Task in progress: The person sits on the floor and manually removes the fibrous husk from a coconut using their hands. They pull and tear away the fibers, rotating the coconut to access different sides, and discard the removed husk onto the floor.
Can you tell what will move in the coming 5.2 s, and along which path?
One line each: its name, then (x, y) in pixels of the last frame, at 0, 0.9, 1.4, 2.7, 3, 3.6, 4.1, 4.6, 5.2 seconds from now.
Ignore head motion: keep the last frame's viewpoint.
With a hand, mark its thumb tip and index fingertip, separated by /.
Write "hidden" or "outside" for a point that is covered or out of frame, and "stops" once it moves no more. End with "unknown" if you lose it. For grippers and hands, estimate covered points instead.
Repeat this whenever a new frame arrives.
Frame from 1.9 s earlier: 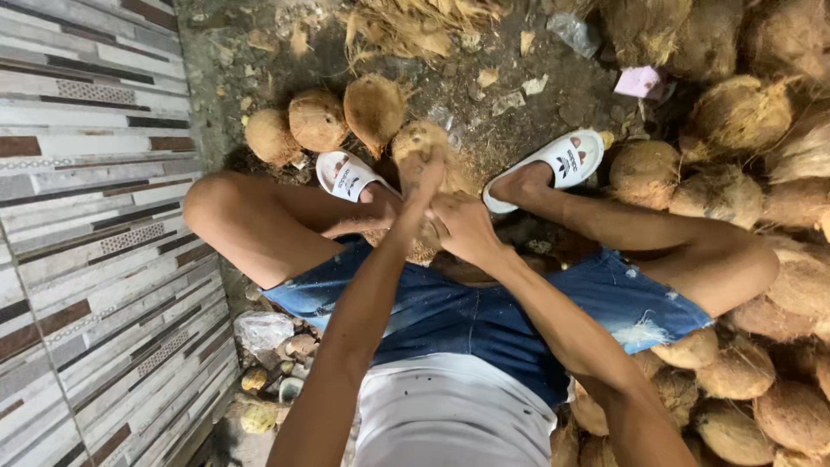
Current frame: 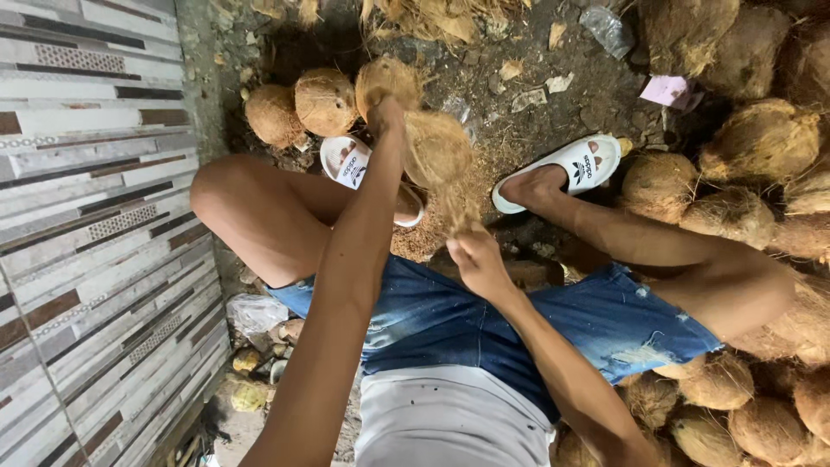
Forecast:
tufted, partly husked coconut: (436, 148) (446, 151) (449, 142) (446, 160) (445, 164) (474, 166) (460, 203) stops
broad strip of coconut husk: (458, 208) (438, 191) (456, 229) outside outside stops
left hand: (377, 86)/(397, 96) (465, 110)/(450, 112) (427, 123)/(436, 91) (441, 142)/(418, 156) (441, 136)/(421, 146) (470, 149)/(452, 143) (415, 173)/(440, 176) (430, 167)/(450, 169) (440, 171)/(447, 165)
right hand: (451, 245)/(461, 264) (420, 201)/(434, 216) (454, 264)/(472, 274) outside (487, 49)/(510, 30) (481, 135)/(480, 144) (504, 168)/(473, 174) (493, 171)/(496, 139) (512, 137)/(500, 144)

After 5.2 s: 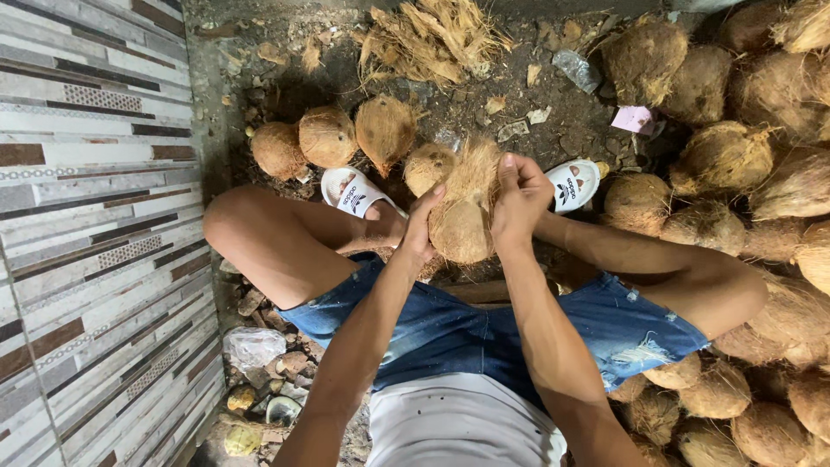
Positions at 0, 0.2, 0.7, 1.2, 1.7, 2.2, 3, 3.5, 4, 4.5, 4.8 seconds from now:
tufted, partly husked coconut: (462, 221) (463, 219) (462, 219) (467, 217) (462, 216) (440, 179) (431, 178) (433, 174) (429, 180) stops
left hand: (441, 193)/(445, 189) (438, 193)/(440, 190) (445, 192)/(444, 188) (448, 193)/(449, 188) (436, 186)/(452, 194) (443, 161)/(430, 181) (440, 133)/(424, 141) (432, 129)/(425, 154) (435, 126)/(435, 145) (449, 130)/(441, 142) (442, 136)/(438, 139)
right hand: (507, 158)/(498, 164) (510, 156)/(501, 163) (494, 153)/(494, 155) (521, 165)/(512, 169) (484, 167)/(474, 186) (473, 146)/(459, 161) (443, 144)/(435, 156) (444, 172)/(435, 176) (433, 162)/(431, 158) (451, 154)/(439, 168) (455, 152)/(442, 169)

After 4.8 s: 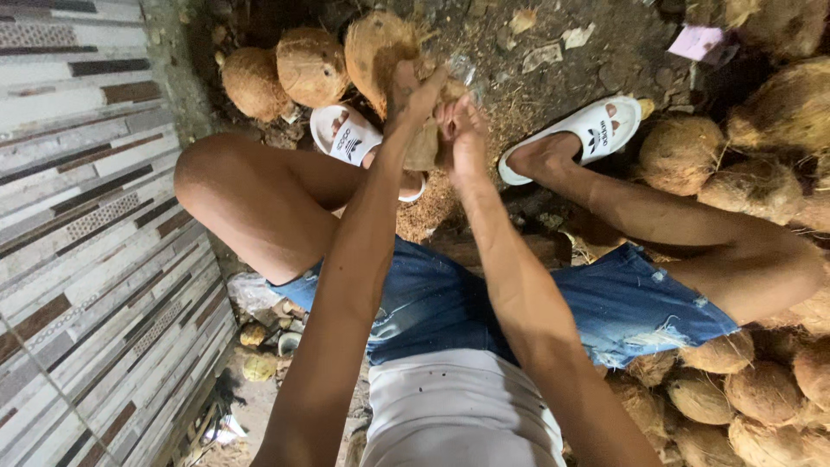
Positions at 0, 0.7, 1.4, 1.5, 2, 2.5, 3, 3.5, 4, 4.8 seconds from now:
tufted, partly husked coconut: (427, 132) (432, 116) (438, 118) (440, 118) (436, 113) (432, 110) (426, 125) (427, 114) (459, 150) (477, 233)
small tuft of coconut fibers: hidden (465, 133) (451, 130) (453, 142) (513, 127) outside outside hidden hidden hidden
left hand: (450, 72)/(445, 75) (429, 57)/(418, 66) (440, 73)/(436, 69) (450, 74)/(435, 66) (427, 75)/(427, 95) (431, 86)/(429, 93) (425, 99)/(417, 96) (432, 70)/(431, 80) (465, 83)/(459, 90) (424, 193)/(467, 174)
right hand: (465, 100)/(447, 121) (467, 147)/(458, 160) (452, 143)/(451, 138) (455, 159)/(457, 171) (516, 133)/(516, 159) outside outside (435, 97)/(457, 38) (460, 185)/(480, 111) (517, 234)/(516, 170)

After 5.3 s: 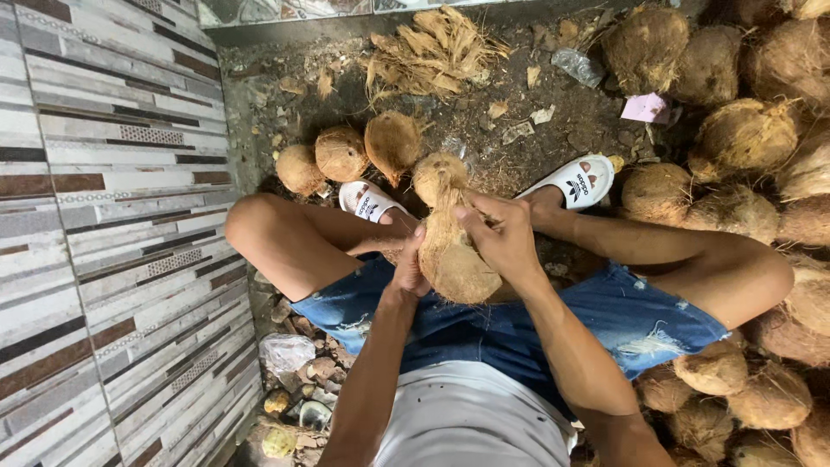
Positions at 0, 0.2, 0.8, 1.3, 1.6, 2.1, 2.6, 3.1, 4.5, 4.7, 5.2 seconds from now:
left hand: (425, 225)/(451, 221) (430, 227)/(454, 222) (432, 232)/(456, 224) (418, 224)/(447, 217) (419, 226)/(444, 216) (418, 229)/(450, 219) (428, 227)/(453, 214) (427, 226)/(450, 213) (435, 224)/(444, 215) (438, 223)/(442, 216) (444, 226)/(446, 222)
right hand: (455, 211)/(457, 208) (465, 205)/(469, 229) (461, 198)/(464, 196) (456, 215)/(461, 208) (456, 214)/(462, 209) (455, 232)/(470, 223) (455, 215)/(473, 213) (453, 207)/(476, 207) (458, 202)/(472, 212) (463, 204)/(477, 215) (470, 200)/(481, 221)

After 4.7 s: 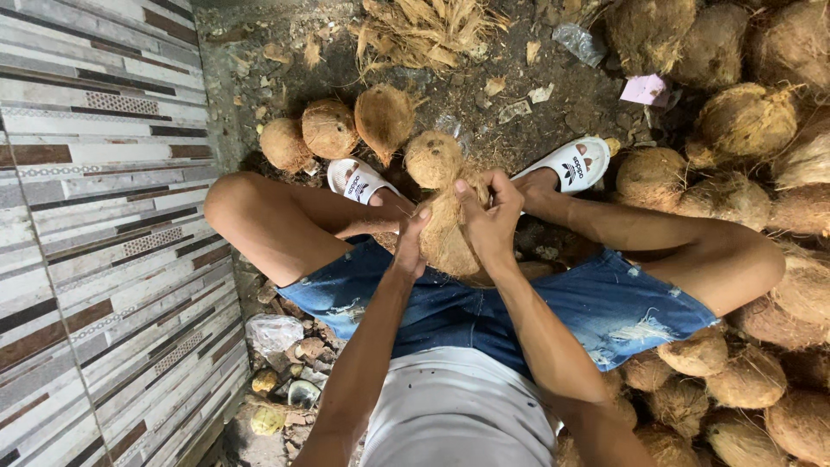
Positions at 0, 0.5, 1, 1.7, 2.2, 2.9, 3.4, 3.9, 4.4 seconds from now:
tufted, partly husked coconut: (451, 233) (455, 235) (453, 231) (450, 237) (447, 237) (466, 235) (452, 240) (443, 225) (436, 216)
long strip of coconut husk: hidden hidden hidden hidden (517, 185) (482, 218) (498, 228) (477, 189) (503, 201)
left hand: (434, 207)/(436, 199) (440, 210)/(441, 205) (417, 202)/(445, 195) (410, 207)/(442, 201) (399, 215)/(437, 209) (432, 192)/(429, 195) (430, 209)/(445, 201) (419, 193)/(426, 189) (405, 190)/(410, 186)
right hand: (460, 188)/(474, 199) (468, 183)/(478, 206) (510, 179)/(492, 193) (459, 224)/(469, 197) (499, 216)/(489, 196) (520, 212)/(503, 227) (514, 232)/(499, 236) (514, 217)/(488, 225) (538, 230)/(511, 243)

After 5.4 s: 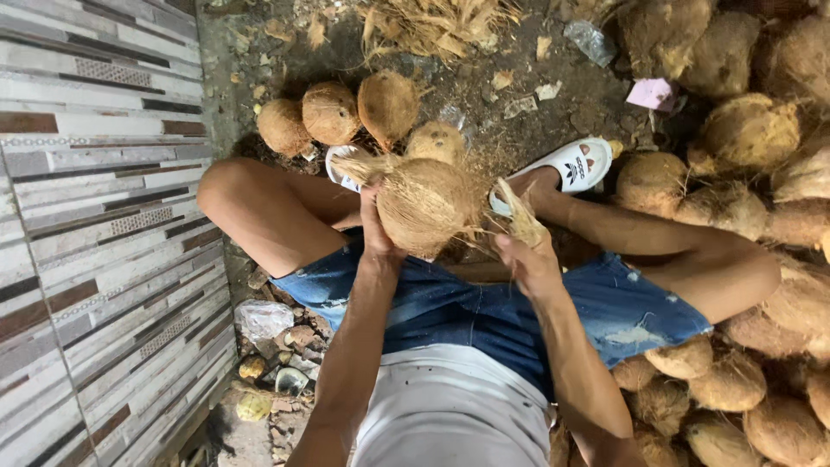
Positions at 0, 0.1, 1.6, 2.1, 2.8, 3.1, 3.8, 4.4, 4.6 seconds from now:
tufted, partly husked coconut: (424, 205) (422, 209) (434, 215) (443, 214) (454, 192) (491, 226) (462, 228) (481, 252) (482, 235)
long strip of coconut husk: (519, 217) (508, 221) outside outside outside stops
left hand: (383, 177)/(403, 171) (384, 179)/(400, 173) (409, 198)/(415, 197) (417, 201)/(423, 196) (430, 155)/(419, 170) (385, 188)/(438, 165) (423, 221)/(440, 190) (446, 204)/(482, 205) (451, 202)/(469, 185)
right hand: (495, 249)/(500, 255) (492, 249)/(494, 253) outside (427, 4)/outside (483, 221)/(482, 165) (543, 213)/(505, 208) (523, 259)/(519, 214) (523, 193)/(510, 214) (536, 190)/(524, 215)

